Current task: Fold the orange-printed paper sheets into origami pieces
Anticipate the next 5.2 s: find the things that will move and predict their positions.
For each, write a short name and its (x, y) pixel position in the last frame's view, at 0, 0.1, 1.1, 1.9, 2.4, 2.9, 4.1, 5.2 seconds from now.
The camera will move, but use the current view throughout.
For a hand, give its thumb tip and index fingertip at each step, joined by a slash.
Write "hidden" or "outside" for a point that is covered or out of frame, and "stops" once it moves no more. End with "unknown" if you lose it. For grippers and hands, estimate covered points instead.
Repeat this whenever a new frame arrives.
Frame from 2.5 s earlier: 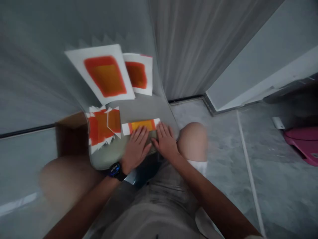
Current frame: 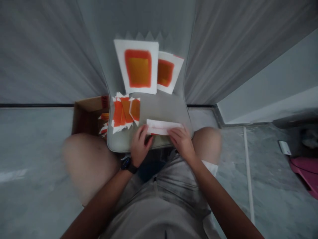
white paper sheet with orange print: (164, 127) (164, 126) (162, 129) (165, 129) (165, 129) (163, 129) (158, 126) (156, 126)
left hand: (151, 137)/(148, 126) (151, 137)/(146, 127) (153, 142)/(156, 138) (152, 141)/(158, 135) (152, 142)/(159, 136) (153, 142)/(158, 136) (160, 138)/(163, 129) (157, 140)/(149, 128)
right hand: (170, 135)/(165, 132) (170, 134)/(166, 131) (172, 137)/(168, 130) (172, 137)/(168, 130) (167, 139)/(162, 133) (170, 136)/(166, 130) (168, 128)/(171, 118) (165, 126)/(168, 120)

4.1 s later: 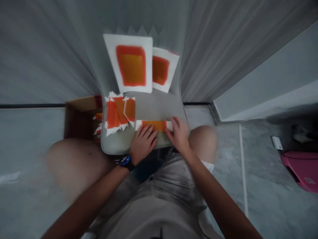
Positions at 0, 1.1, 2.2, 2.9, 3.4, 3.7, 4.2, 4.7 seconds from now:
left hand: (156, 138)/(160, 129) (153, 141)/(145, 128) (149, 141)/(154, 137) (153, 141)/(158, 138) (160, 134)/(160, 132) (159, 130)/(161, 127) (155, 139)/(161, 133) (156, 138)/(160, 130)
right hand: (165, 128)/(168, 117) (161, 125)/(165, 119) (166, 140)/(165, 131) (172, 127)/(171, 121) (170, 135)/(167, 126) (163, 138)/(160, 130) (163, 141)/(163, 131) (160, 143)/(162, 132)

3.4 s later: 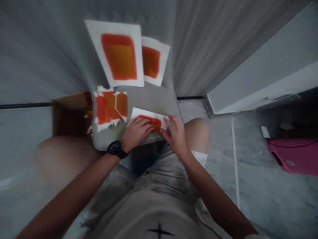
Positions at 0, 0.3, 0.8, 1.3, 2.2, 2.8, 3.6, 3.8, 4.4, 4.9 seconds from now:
left hand: (152, 128)/(153, 127) (151, 124)/(154, 122) (148, 134)/(154, 127) (148, 133)/(153, 125) (145, 132)/(147, 122) (145, 132)/(146, 119) (143, 133)/(146, 121) (144, 132)/(146, 120) (146, 130)/(138, 115) (147, 134)/(144, 119)
right hand: (162, 128)/(160, 120) (156, 133)/(153, 124) (157, 135)/(156, 126) (154, 138)/(155, 127) (153, 138)/(156, 127) (152, 138)/(156, 127) (143, 136)/(147, 125) (143, 137)/(149, 125) (153, 143)/(159, 130) (152, 143)/(159, 130)

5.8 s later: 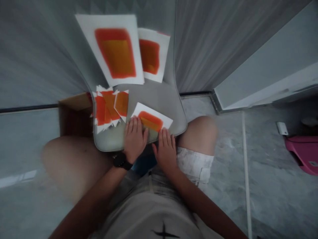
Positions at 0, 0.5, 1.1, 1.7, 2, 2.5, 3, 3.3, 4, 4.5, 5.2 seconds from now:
white paper sheet with orange print: (151, 119) (151, 120) (148, 120) (148, 120) (152, 120) (152, 120) (152, 121) (145, 120) (146, 123) (144, 121) (150, 117)
left hand: (148, 129)/(140, 117) (155, 128)/(137, 116) (152, 132)/(136, 117) (149, 134)/(152, 123) (152, 136)/(153, 123) (154, 139)/(152, 122) (164, 144)/(166, 130) (161, 141)/(158, 126) (156, 141)/(157, 129) (154, 137)/(158, 129) (149, 126)/(151, 121)
right hand: (154, 143)/(161, 129) (155, 144)/(161, 130) (152, 139)/(155, 125) (162, 130)/(156, 124) (167, 124)/(162, 118) (164, 127)/(166, 117) (169, 123)/(172, 114) (169, 123)/(172, 114) (169, 127)/(172, 117) (168, 130)/(171, 120) (172, 120)/(171, 113)

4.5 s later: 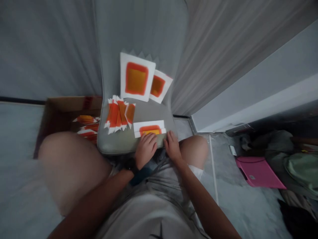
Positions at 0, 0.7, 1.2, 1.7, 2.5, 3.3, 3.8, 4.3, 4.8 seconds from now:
left hand: (156, 143)/(159, 137) (152, 134)/(153, 130) (149, 134)/(153, 129) (149, 139)/(154, 134) (150, 137)/(154, 130) (149, 137)/(152, 130) (149, 136)/(152, 129) (149, 136)/(153, 132) (147, 130)/(146, 125)
right hand: (165, 140)/(166, 132) (170, 131)/(168, 127) (162, 131)/(161, 127) (162, 129)/(162, 124) (156, 124)/(157, 120) (156, 126)/(152, 131) (160, 124)/(154, 132) (164, 126)/(160, 128) (159, 123)/(148, 130)

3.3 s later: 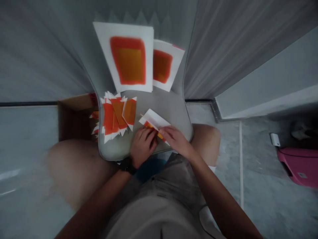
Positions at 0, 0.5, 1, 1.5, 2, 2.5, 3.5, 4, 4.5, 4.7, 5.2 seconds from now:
white paper sheet with orange print: (155, 125) (157, 129) (159, 129) (157, 133) (151, 132) (158, 131) (152, 134) stops
left hand: (154, 139)/(157, 131) (154, 139)/(157, 130) (154, 139)/(159, 132) (149, 134)/(149, 126) (146, 130)/(148, 126) (151, 135)/(147, 120) (155, 134)/(157, 122) (157, 136)/(156, 124) (153, 132)/(155, 119) (158, 134)/(162, 123) (160, 134)/(160, 121)
right hand: (160, 130)/(157, 134) (166, 125)/(160, 134) (173, 126)/(169, 126) (164, 125)/(153, 131) (150, 138)/(145, 133) (157, 138)/(153, 134) (156, 134)/(158, 126) (155, 141)/(159, 122) (155, 140)/(160, 123) (154, 140)/(160, 124) (164, 137)/(159, 127)

